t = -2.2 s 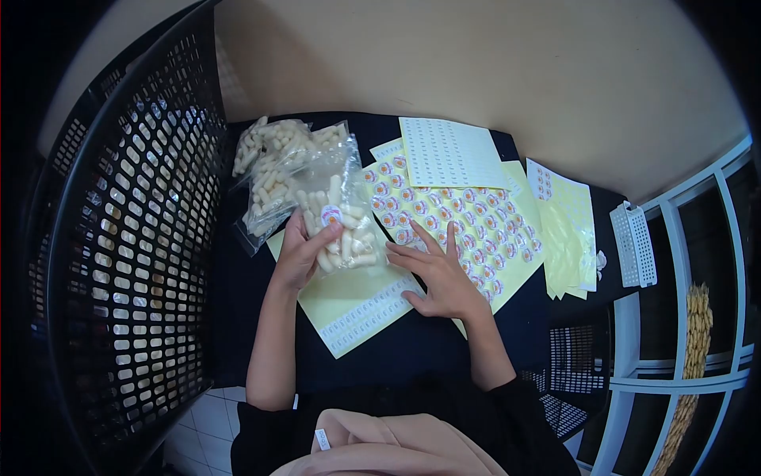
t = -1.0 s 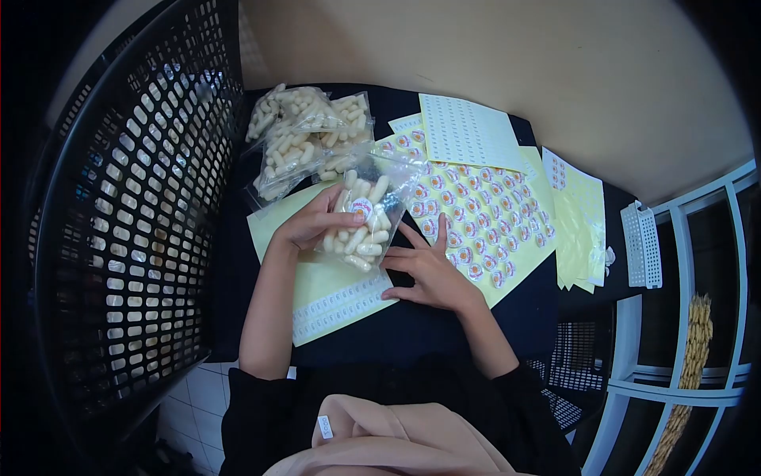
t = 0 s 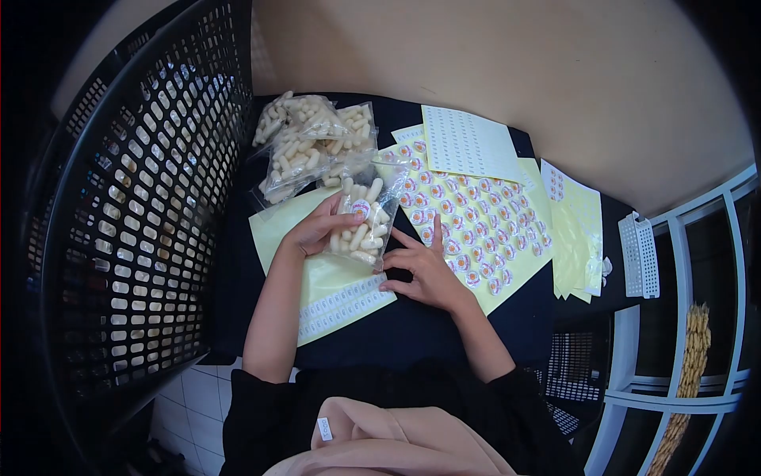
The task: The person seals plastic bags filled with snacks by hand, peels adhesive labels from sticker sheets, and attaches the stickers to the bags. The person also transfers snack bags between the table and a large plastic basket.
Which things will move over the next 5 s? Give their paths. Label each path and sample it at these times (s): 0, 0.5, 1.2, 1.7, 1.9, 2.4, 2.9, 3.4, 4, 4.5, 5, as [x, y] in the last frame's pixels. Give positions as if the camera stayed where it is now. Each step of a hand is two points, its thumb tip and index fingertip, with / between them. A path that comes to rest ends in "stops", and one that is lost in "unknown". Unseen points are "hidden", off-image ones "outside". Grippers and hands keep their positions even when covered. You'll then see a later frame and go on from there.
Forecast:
clear bag of white snacks: [364, 215] [379, 227] [376, 294] [378, 291] [378, 290] [384, 289] [611, 367] hidden hidden hidden hidden
clear bag of white snacks: [295, 159] [295, 159] [295, 159] [295, 159] [295, 159] [295, 159] [295, 159] [296, 157] [383, 246] [394, 264] [394, 263]
left hand: [362, 219]/[368, 196] [385, 226]/[382, 206] [396, 291]/[409, 267] [400, 284]/[414, 264] [400, 284]/[414, 261] [400, 277]/[405, 255] [317, 181]/[307, 160] [295, 177]/[291, 163] [369, 206]/[344, 164] [405, 227]/[391, 193] [400, 225]/[382, 190]
right hand: [385, 287]/[381, 273] [417, 278]/[420, 273] [418, 258]/[421, 255] [415, 259]/[415, 248] [413, 253]/[418, 223] [423, 252]/[430, 221] [620, 374]/[619, 382] [581, 374]/[580, 377] [470, 218]/[486, 190] [419, 224]/[419, 220] [417, 227]/[417, 226]

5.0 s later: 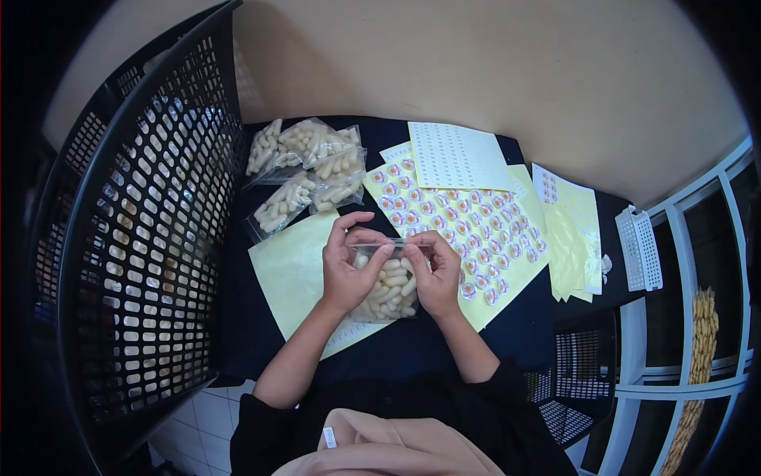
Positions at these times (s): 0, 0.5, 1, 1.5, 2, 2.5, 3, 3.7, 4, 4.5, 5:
clear bag of white snacks: [388, 283] [386, 283] [393, 283] [393, 283] [396, 281] [390, 279] [388, 278] [392, 270] [409, 258] [373, 225] [378, 228]
left hand: [390, 246]/[370, 215] [390, 249]/[371, 218] [392, 252]/[371, 215] [392, 252]/[371, 221] [397, 251]/[362, 200] [393, 251]/[362, 204] [385, 244]/[357, 205] [363, 230]/[344, 180] [399, 266]/[399, 226] [338, 209]/[368, 204] [345, 214]/[373, 209]
right hand: [407, 247]/[407, 246] [407, 246]/[407, 245] [406, 249]/[415, 232] [408, 250]/[419, 237] [407, 250]/[420, 228] [406, 250]/[425, 220] [410, 252]/[426, 225] [428, 242]/[429, 221] [494, 255]/[496, 223] [505, 300]/[510, 298] [498, 303]/[501, 305]

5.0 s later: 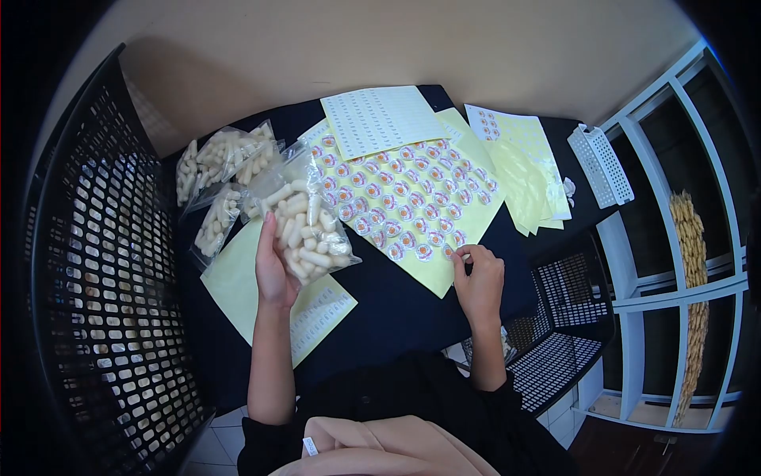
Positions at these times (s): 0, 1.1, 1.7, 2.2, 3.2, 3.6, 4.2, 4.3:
clear bag of white snacks: [302, 219] [317, 234] [318, 228] [324, 228] [238, 206] [244, 206] [261, 210] [264, 210]
round pink and orange sticker: [449, 251] [320, 246] [322, 241] [331, 240] [240, 209] [247, 209] [264, 214] [267, 213]
left hand: [267, 216]/[295, 200] [302, 225]/[306, 202] [331, 247]/[308, 204] [331, 246]/[313, 205] [242, 218]/[232, 198] [242, 217]/[236, 198] [260, 218]/[251, 199] [258, 217]/[253, 199]
right hand: [457, 257]/[461, 258] [339, 244]/[337, 234] [335, 230]/[338, 218] [332, 219]/[335, 195] [333, 306]/[313, 275] [330, 298]/[322, 283] [331, 294]/[329, 287] [332, 293]/[331, 288]

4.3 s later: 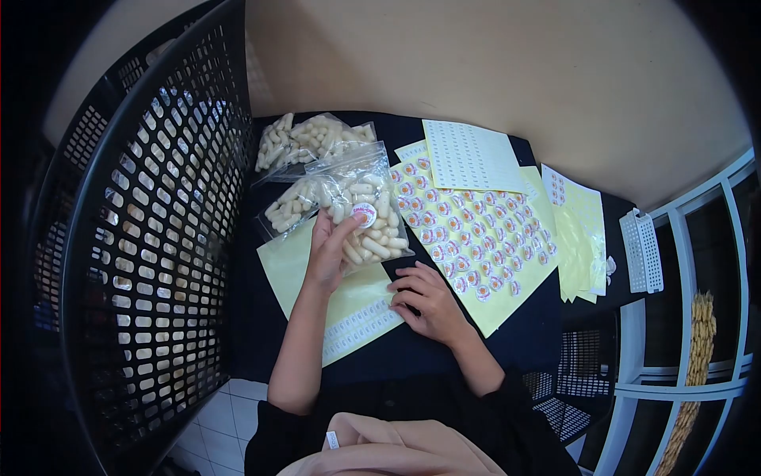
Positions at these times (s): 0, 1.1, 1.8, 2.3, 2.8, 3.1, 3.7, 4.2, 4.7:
clear bag of white snacks: [361, 209] [382, 237] [399, 239] [401, 236] [407, 235] [413, 241] [410, 291] [398, 308] [396, 306]
round pink and orange sticker: [364, 214] hidden [405, 247] [401, 245] [409, 241] [415, 252] [415, 298] [399, 314] [395, 312]
left hand: [357, 215]/[351, 195] [378, 223]/[381, 209] [406, 249]/[399, 214] [396, 235]/[391, 211] [403, 238]/[388, 204] [419, 260]/[399, 209] [412, 307]/[419, 250] [390, 324]/[417, 267] [389, 324]/[415, 263]
right hand: [397, 306]/[399, 301] [414, 249]/[416, 208] [414, 246]/[430, 198] [410, 245]/[473, 194] [418, 247]/[477, 196] [424, 240]/[492, 196] [450, 233]/[451, 231] [430, 259]/[432, 257] [426, 264]/[428, 261]

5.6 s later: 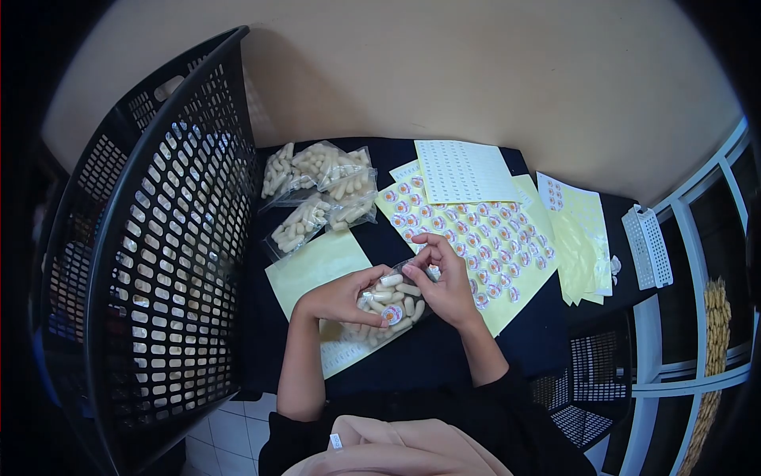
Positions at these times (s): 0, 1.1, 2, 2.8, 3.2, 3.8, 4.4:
clear bag of white snacks: [392, 305] [619, 357] hidden hidden hidden hidden hidden
clear bag of white snacks: [301, 225] [301, 225] [347, 251] [398, 300] [399, 299] stops
left hand: [385, 328]/[403, 284] [292, 258]/[282, 227] [333, 248]/[316, 220] [403, 268]/[383, 225] [405, 265]/[381, 223] [405, 266]/[384, 230] [391, 259]/[362, 210]
right hand: [409, 268]/[414, 239] [637, 361]/[635, 365] [618, 298]/[633, 302] [411, 266]/[411, 259] [411, 265]/[414, 260] [413, 264]/[415, 260] [420, 259]/[421, 255]

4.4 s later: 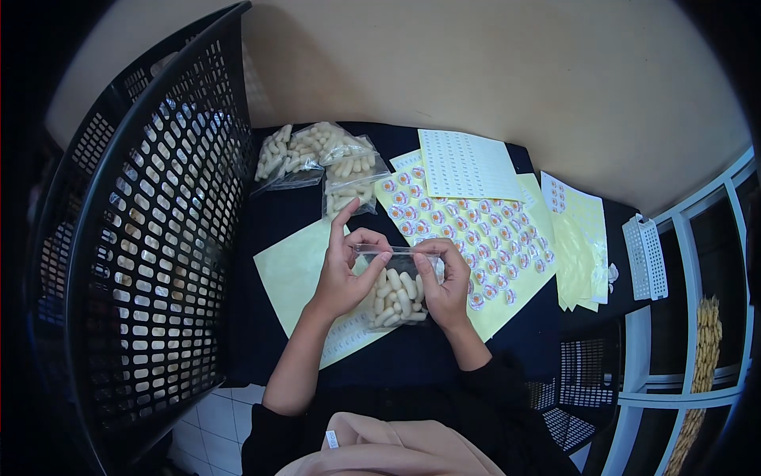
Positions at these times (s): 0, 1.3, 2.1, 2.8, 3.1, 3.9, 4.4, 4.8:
clear bag of white snacks: [396, 292] [395, 288] [403, 290] [400, 285] [410, 292] [401, 274] [404, 275] [412, 271]
round pink and orange sticker: [509, 296] [509, 296] [509, 296] [509, 296] [509, 296] [509, 296] [516, 296] [531, 290]
left hand: [388, 255]/[359, 201] [378, 252]/[347, 198] [390, 260]/[360, 199] [377, 251]/[349, 196] [407, 270]/[400, 228] [407, 242]/[425, 240] [404, 242]/[423, 238] [401, 237]/[424, 242]
right hand: [418, 256]/[419, 252] [428, 253]/[428, 250] [422, 262]/[434, 259] [430, 257]/[441, 242] [451, 262]/[465, 240] [511, 300]/[516, 300] [522, 295]/[524, 296] [539, 291]/[535, 294]

